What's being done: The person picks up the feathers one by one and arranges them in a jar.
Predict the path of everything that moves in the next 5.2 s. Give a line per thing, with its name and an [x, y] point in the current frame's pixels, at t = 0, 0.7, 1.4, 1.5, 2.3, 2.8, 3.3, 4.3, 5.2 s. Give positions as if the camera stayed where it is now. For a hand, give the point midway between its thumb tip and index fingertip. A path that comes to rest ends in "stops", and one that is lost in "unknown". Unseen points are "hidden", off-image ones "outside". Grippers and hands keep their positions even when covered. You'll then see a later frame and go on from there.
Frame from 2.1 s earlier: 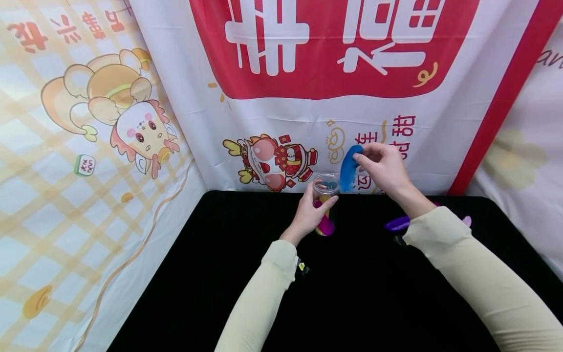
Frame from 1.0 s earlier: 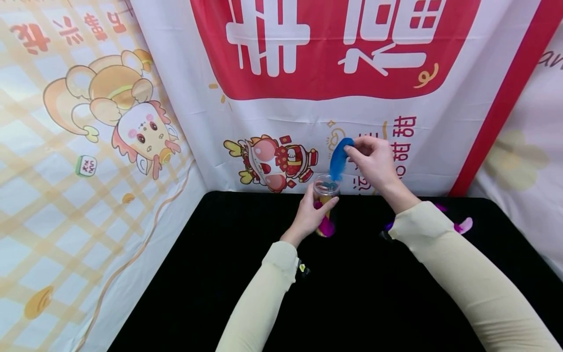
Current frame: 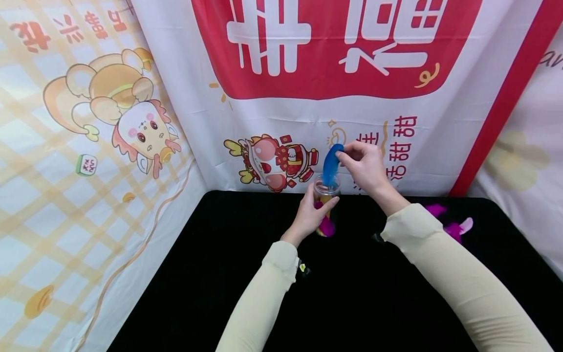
blue feather: [331, 164] [331, 170] [329, 175] [329, 176] [330, 181] [329, 185] [325, 225] stops
right hand: [332, 153] [331, 157] [328, 164] [329, 164] [328, 169] [328, 172] [329, 172] [343, 180] [368, 187]

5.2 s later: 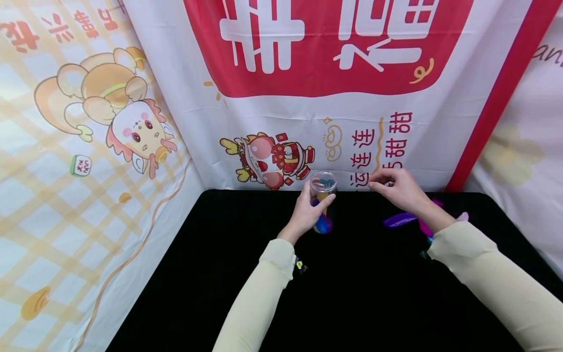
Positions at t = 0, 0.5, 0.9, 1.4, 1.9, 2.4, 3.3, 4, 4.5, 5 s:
purple feather: [400, 220] [400, 220] [400, 220] [400, 220] [400, 220] [400, 220] [390, 220] [391, 220] [392, 221] [386, 214]
right hand: [363, 184] [370, 188] [374, 192] [382, 202] [387, 207] [389, 211] [388, 217] [384, 217] [385, 217] [382, 211]

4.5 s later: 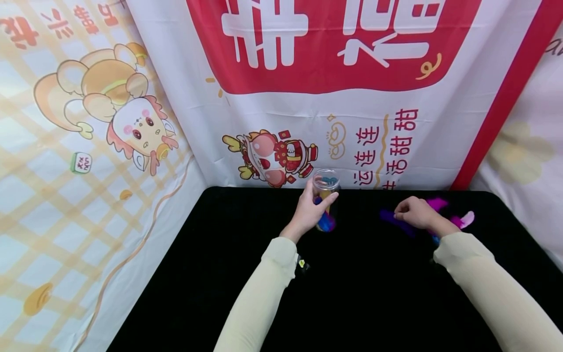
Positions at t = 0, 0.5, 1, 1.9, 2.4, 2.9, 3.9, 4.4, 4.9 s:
purple feather: [397, 222] [390, 214] [386, 211] [383, 204] [380, 201] [380, 199] [380, 192] [377, 189] [373, 184]
right hand: [389, 216] [386, 210] [381, 207] [379, 200] [379, 198] [378, 196] [377, 188] [375, 184] [370, 180]

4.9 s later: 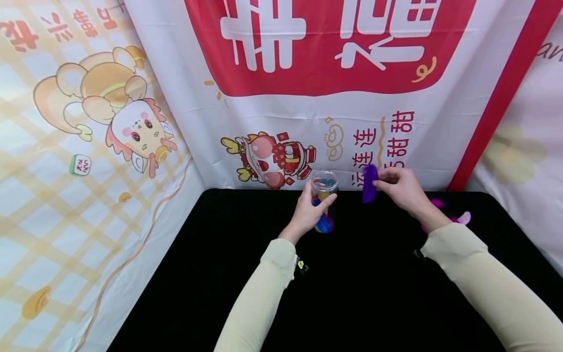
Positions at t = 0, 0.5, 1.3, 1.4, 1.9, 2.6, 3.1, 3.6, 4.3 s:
purple feather: [369, 184] [367, 180] [364, 174] [364, 173] [362, 170] [360, 168] [355, 164] [350, 160] [342, 160]
right hand: [367, 181] [365, 177] [363, 172] [363, 172] [362, 169] [359, 167] [354, 163] [350, 159] [342, 158]

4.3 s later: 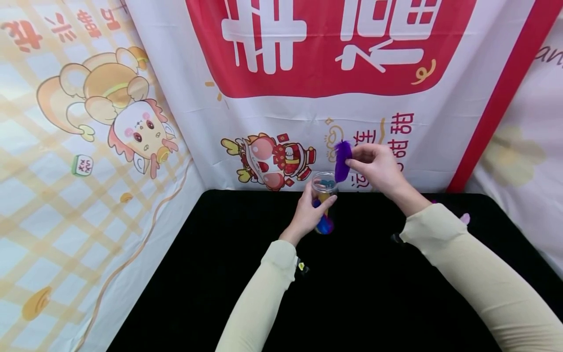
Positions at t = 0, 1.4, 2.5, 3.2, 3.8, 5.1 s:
purple feather: [342, 161] [329, 165] [329, 173] [329, 176] [326, 219] [326, 219]
right hand: [342, 159] [328, 162] [328, 171] [327, 173] [327, 173] [355, 180]

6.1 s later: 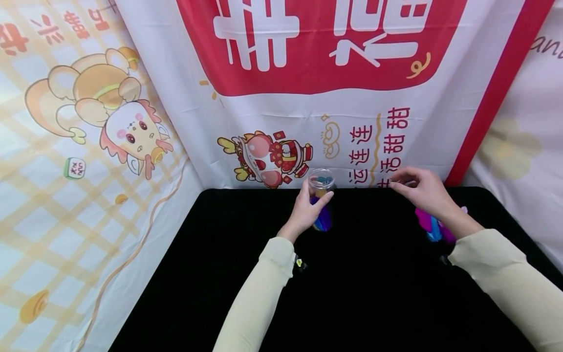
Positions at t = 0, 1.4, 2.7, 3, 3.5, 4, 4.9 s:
magenta feather: [423, 218] [423, 218] [424, 213] [425, 215] [423, 214] [418, 214] [413, 212]
right hand: [385, 181] [412, 199] [423, 204] [422, 206] [420, 210] [416, 211] [408, 207]

